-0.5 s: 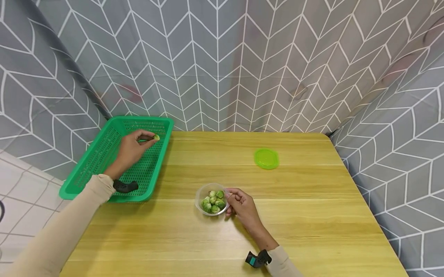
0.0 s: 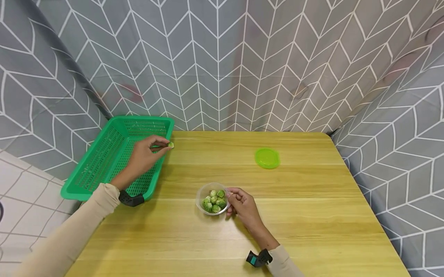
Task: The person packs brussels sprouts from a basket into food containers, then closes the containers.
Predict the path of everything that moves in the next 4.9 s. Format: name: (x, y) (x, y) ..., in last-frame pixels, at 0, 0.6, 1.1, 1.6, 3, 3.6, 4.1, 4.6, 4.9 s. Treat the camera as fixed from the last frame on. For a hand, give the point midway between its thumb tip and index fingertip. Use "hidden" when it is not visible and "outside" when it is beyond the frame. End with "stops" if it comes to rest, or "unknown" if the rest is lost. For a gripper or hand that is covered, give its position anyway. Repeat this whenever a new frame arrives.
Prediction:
small brussels sprout: (171, 145) (201, 169) (214, 194) (216, 200) hidden hidden hidden hidden hidden
left hand: (167, 146) (197, 171) (212, 197) (214, 202) (227, 184) (255, 160) (255, 153) (259, 158) (260, 156)
right hand: (224, 194) (224, 194) (224, 194) (224, 194) (226, 192) (269, 169) (283, 157) stops

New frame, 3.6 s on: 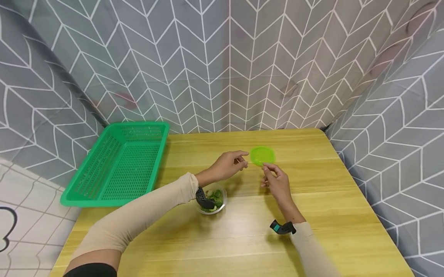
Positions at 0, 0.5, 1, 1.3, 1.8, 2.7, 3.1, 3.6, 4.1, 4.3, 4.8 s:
round green plastic lid: (262, 155) (262, 155) (263, 155) (265, 154) (264, 155) (239, 168) (217, 186) (208, 197) stops
left hand: (247, 158) (249, 152) (253, 157) (254, 155) (253, 153) (226, 165) (203, 182) (193, 192) (193, 194) (193, 195) (194, 198)
right hand: (262, 166) (277, 154) (276, 155) (276, 154) (275, 154) (253, 166) (230, 181) (221, 192) stops

